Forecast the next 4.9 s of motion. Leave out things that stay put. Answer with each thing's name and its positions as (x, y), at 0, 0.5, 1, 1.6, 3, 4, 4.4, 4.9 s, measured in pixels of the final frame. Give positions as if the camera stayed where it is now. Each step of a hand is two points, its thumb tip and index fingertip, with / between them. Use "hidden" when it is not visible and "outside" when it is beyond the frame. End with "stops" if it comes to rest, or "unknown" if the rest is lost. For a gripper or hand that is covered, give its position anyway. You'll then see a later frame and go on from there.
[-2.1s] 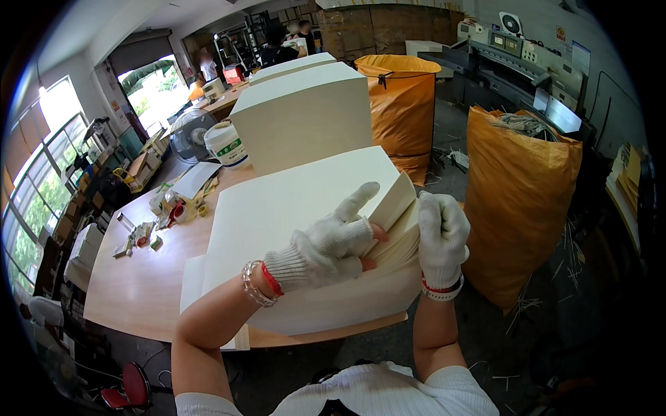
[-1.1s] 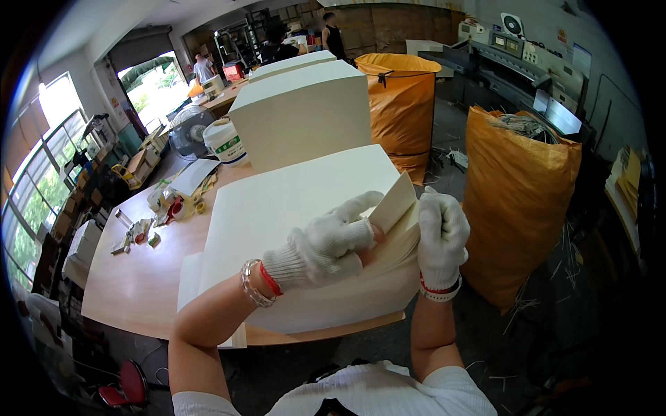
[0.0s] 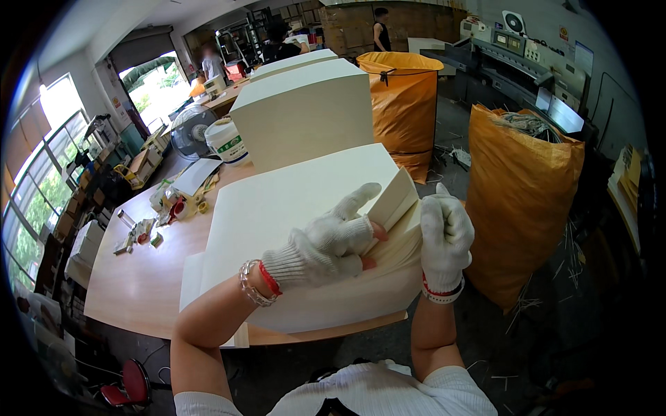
batch of cream paper sheets: (299, 210) (300, 210) (298, 208) (256, 189) (212, 292) (213, 297) (212, 297) (194, 285)
left hand: (362, 262)/(381, 241) (364, 265)/(368, 249) (368, 254)/(388, 231) (289, 182)/(291, 124) (195, 303)/(189, 289) (194, 344)/(192, 342) (191, 344)/(187, 341) (180, 308)/(169, 291)
right hand: (424, 203)/(428, 218) (424, 202)/(430, 218) (403, 242)/(405, 228) (388, 242)/(382, 228) (235, 320)/(243, 306) (245, 346)/(241, 329) (245, 347)/(242, 330) (416, 257)/(419, 246)

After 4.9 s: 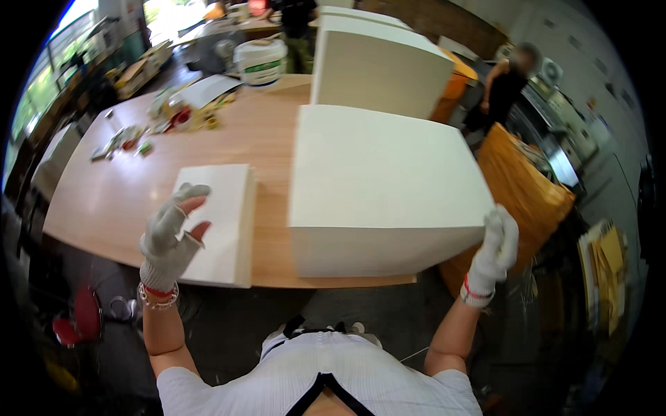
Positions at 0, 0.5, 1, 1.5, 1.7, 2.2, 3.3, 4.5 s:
batch of cream paper sheets: (383, 166) (388, 153) (389, 152) (389, 151) (381, 150) stops
left hand: (207, 228)/(204, 203) (432, 208)/(436, 199) (437, 214)/(440, 208) (448, 224)/(447, 199) (436, 219)/(453, 200) (439, 214)/(456, 203) (438, 214)/(462, 204) (446, 216)/(467, 199)
right hand: (487, 221)/(488, 214) (489, 188)/(493, 195) (491, 184)/(495, 178) (497, 183)/(494, 187) (495, 183)/(492, 193) stops

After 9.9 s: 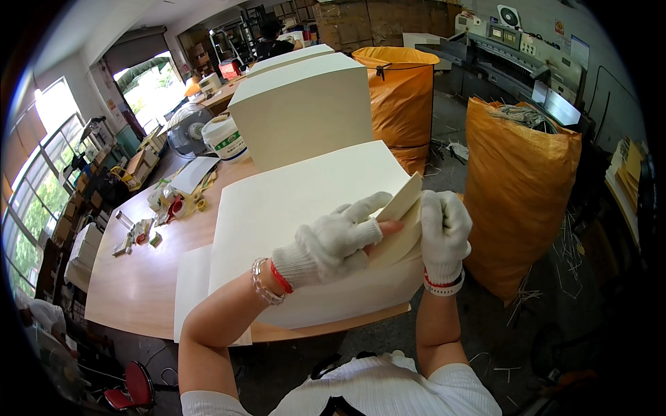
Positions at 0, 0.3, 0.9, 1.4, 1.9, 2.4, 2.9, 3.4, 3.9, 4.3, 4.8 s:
batch of cream paper sheets: (302, 206) (302, 205) (302, 206) (303, 205) (303, 206) (303, 205) (305, 205) (304, 207) (296, 213) (183, 159) (129, 227)
left hand: (363, 250)/(382, 239) (368, 255)/(379, 237) (364, 252)/(380, 235) (367, 257)/(380, 238) (369, 254)/(381, 239) (363, 248)/(380, 242) (367, 260)/(381, 237) (368, 256)/(383, 235) (380, 252)/(394, 212) (182, 156)/(163, 112) (96, 231)/(85, 222)
right hand: (423, 196)/(428, 209) (425, 196)/(428, 210) (425, 195)/(428, 210) (426, 196)/(428, 209) (425, 197)/(427, 207) (424, 198)/(427, 208) (427, 197)/(429, 209) (427, 199)/(429, 205) (393, 247)/(392, 233) (387, 243)/(388, 225) (235, 301)/(226, 287)

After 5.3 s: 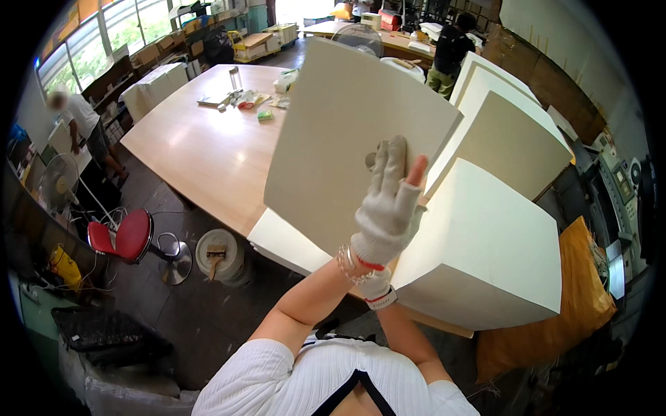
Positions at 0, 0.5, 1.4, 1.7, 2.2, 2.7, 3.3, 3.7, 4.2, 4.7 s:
batch of cream paper sheets: (349, 151) (328, 214) (320, 215) (320, 215) (321, 215) (319, 214) (363, 206) stops
left hand: (414, 193)/(414, 156) (265, 244)/(267, 229) (255, 246)/(258, 235) (251, 245)/(255, 236) (257, 237)/(255, 228) (253, 236)/(252, 226) (374, 216)/(389, 199) (516, 283)/(522, 279) (521, 284)/(525, 280) (524, 292)/(536, 273)
right hand: (347, 254)/(357, 227) (329, 279)/(350, 255) (327, 287)/(338, 265) (326, 288)/(336, 266) (326, 288)/(335, 267) (325, 288)/(332, 266) (553, 305)/(558, 298) (560, 281)/(564, 285) (562, 278)/(571, 269) (567, 277)/(568, 276)

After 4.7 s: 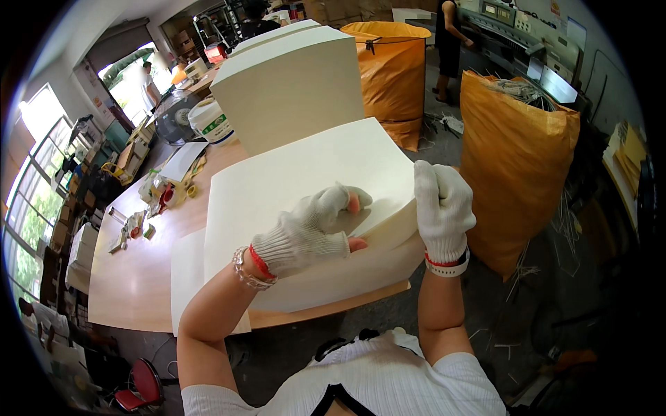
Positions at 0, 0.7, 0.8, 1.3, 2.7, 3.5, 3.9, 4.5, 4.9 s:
left hand: (359, 243)/(354, 213) (360, 244)/(369, 220) (362, 245)/(374, 221) (356, 234)/(376, 217) (354, 239)/(381, 216) (364, 234)/(380, 209) (354, 233)/(379, 216) stops
right hand: (419, 173)/(419, 169) (416, 173)/(416, 171) (416, 171)/(416, 172) (420, 172)/(418, 173) (419, 171)/(417, 170) (418, 171)/(424, 183) stops

